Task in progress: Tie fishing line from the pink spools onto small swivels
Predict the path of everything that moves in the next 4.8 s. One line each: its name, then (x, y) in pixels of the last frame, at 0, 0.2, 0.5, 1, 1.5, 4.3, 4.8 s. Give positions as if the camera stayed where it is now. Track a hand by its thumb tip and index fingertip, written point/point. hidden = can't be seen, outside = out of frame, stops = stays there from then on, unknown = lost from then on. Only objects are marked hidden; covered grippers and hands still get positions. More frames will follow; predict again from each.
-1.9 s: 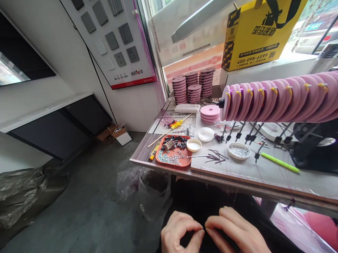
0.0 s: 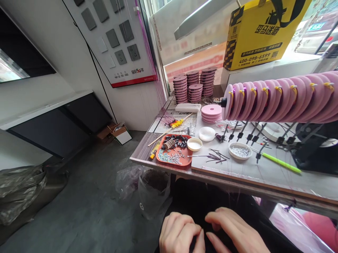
left hand: (193, 225)/(200, 236) (196, 225)/(201, 236) (197, 224)/(202, 235) (198, 223)/(204, 234) (211, 219)/(215, 233) (203, 196)/(190, 187) unknown

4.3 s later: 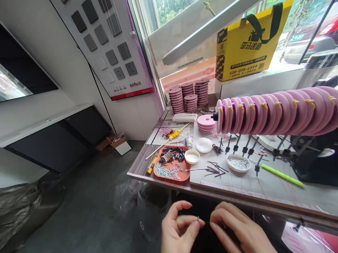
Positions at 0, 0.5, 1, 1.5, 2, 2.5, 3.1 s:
small metal swivel: (198, 219) (203, 224) (208, 229) hidden hidden hidden hidden
thin fishing line: (206, 222) (206, 223) (208, 227) (212, 220) (212, 187) stops

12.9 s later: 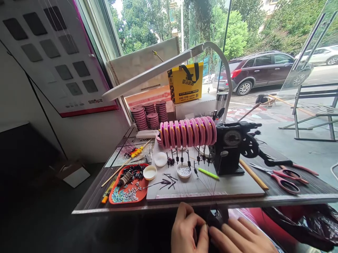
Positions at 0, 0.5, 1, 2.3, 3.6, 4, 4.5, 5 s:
small metal swivel: hidden (213, 230) hidden hidden hidden hidden (204, 220) (203, 220)
thin fishing line: (215, 207) (217, 208) (216, 202) (219, 188) (200, 207) (200, 199) (219, 197) (204, 208)
left hand: (205, 224)/(210, 235) (216, 232)/(211, 234) (209, 225)/(214, 236) (209, 226)/(205, 235) (194, 213)/(206, 221) (197, 214)/(207, 225) (204, 226)/(205, 229) (197, 215)/(203, 226)

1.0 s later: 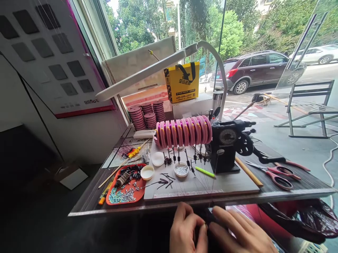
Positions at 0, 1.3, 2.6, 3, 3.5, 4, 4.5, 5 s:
thin fishing line: (211, 200) (214, 186) (196, 205) (195, 198) (214, 195) (199, 207) (213, 195) (185, 203)
left hand: (205, 223)/(210, 234) (205, 224)/(201, 233) (190, 212)/(202, 219) (193, 212)/(202, 224) (200, 224)/(201, 227) (193, 213)/(199, 224) (193, 224)/(194, 220) (187, 217)/(199, 217)
right hand: (227, 230)/(213, 229) (213, 226)/(201, 234) (195, 193)/(201, 203) (195, 200)/(199, 202) (208, 247)/(206, 250) (194, 202)/(192, 204) (207, 239)/(196, 233) (183, 198)/(192, 203)

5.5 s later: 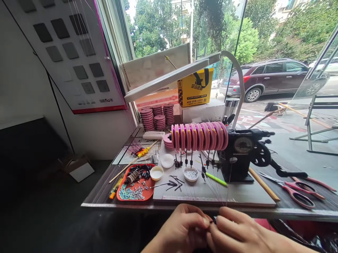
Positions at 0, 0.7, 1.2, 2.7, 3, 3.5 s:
thin fishing line: (227, 200) (216, 197) (199, 208) (213, 198) (220, 202) (194, 206)
left hand: (205, 225)/(207, 223) (205, 229)/(204, 227) (197, 216)/(204, 226) (204, 232)/(205, 231) (204, 230)/(203, 228) (196, 221)/(205, 223)
right hand: (217, 244)/(208, 241) (210, 233)/(212, 245) (197, 211)/(203, 221) (214, 243)/(211, 250) (217, 251)/(208, 249) (191, 198)/(197, 204)

